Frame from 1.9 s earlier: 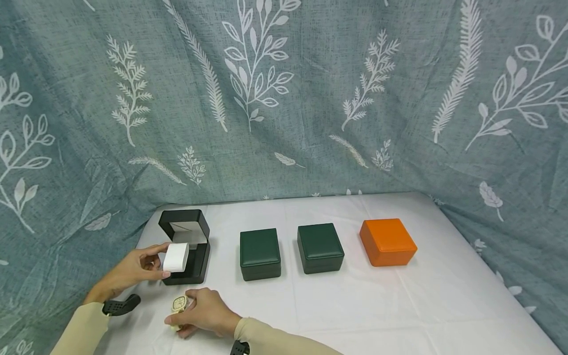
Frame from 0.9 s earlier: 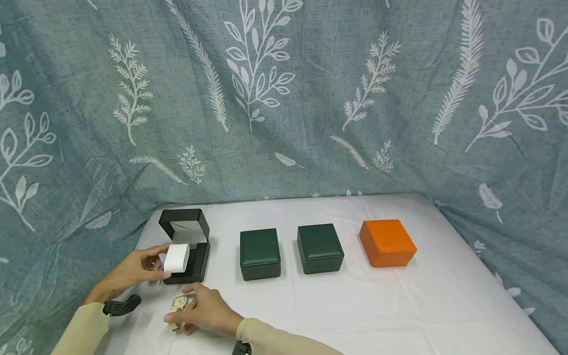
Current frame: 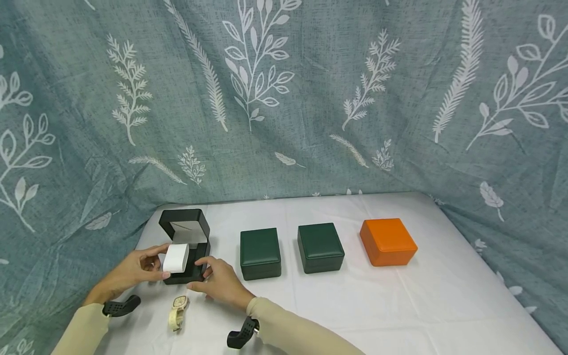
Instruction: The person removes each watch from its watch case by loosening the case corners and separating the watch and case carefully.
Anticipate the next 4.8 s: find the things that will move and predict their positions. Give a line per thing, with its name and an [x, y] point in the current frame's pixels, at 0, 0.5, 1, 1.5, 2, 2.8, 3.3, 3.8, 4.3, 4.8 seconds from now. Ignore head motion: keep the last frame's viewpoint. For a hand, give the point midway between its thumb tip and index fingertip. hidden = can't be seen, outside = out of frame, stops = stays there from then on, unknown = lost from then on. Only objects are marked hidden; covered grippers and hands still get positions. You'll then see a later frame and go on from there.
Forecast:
left hand: [181, 255] [182, 256] [182, 255] [182, 255] [185, 253] [189, 252] [191, 253] [189, 254] [191, 253] [193, 252]
right hand: [202, 271] [204, 262] [206, 255] stops

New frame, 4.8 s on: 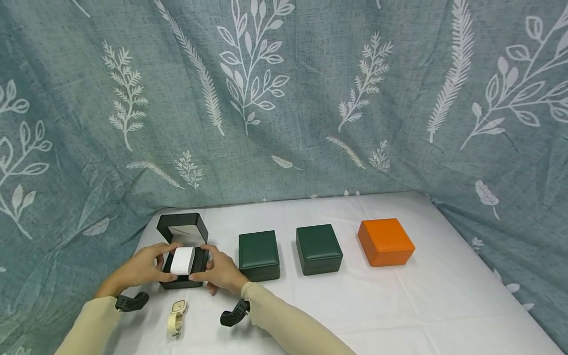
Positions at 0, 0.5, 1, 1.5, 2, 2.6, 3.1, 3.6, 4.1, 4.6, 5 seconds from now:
left hand: [191, 255] [190, 257] [192, 256] [191, 258] [190, 256] [199, 251] [209, 251] [223, 254] [235, 255] [243, 252] [246, 253]
right hand: [206, 258] [205, 258] [206, 258] [206, 258] [206, 258] [206, 255] [212, 253] [224, 249] [238, 247] [253, 242] [264, 240]

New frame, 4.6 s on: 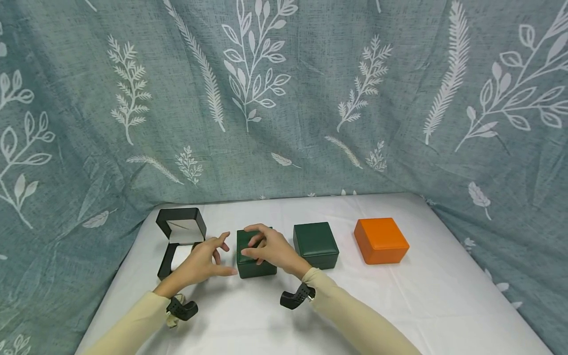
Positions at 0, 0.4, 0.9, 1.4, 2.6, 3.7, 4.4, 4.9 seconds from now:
right hand: [252, 238] [262, 235] [271, 236] [271, 241] [271, 246] [269, 241] [270, 234] [271, 230]

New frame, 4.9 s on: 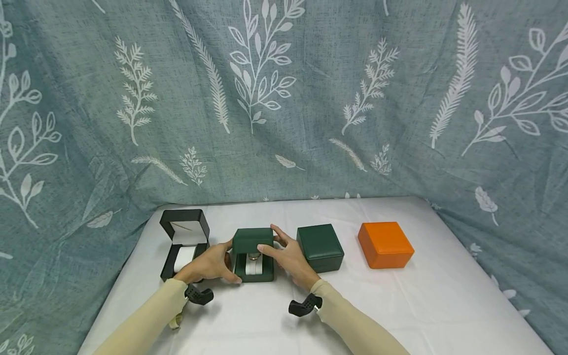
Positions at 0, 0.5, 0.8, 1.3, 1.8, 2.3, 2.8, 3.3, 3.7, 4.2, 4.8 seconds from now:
right hand: [274, 232] [274, 227] [274, 223] [275, 217] [277, 216] [277, 220] [276, 234] [271, 246] [272, 253] stops

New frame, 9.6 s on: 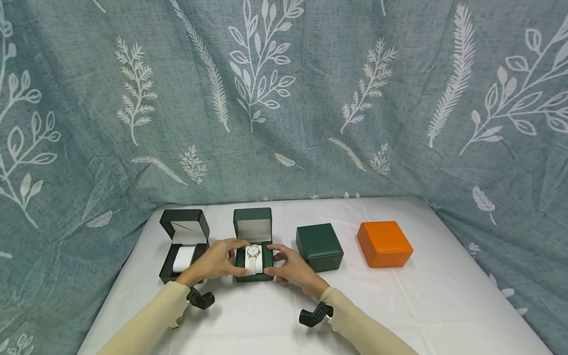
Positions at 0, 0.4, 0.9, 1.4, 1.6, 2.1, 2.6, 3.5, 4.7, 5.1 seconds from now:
right hand: [272, 255] [272, 252] [267, 251] [262, 253] stops

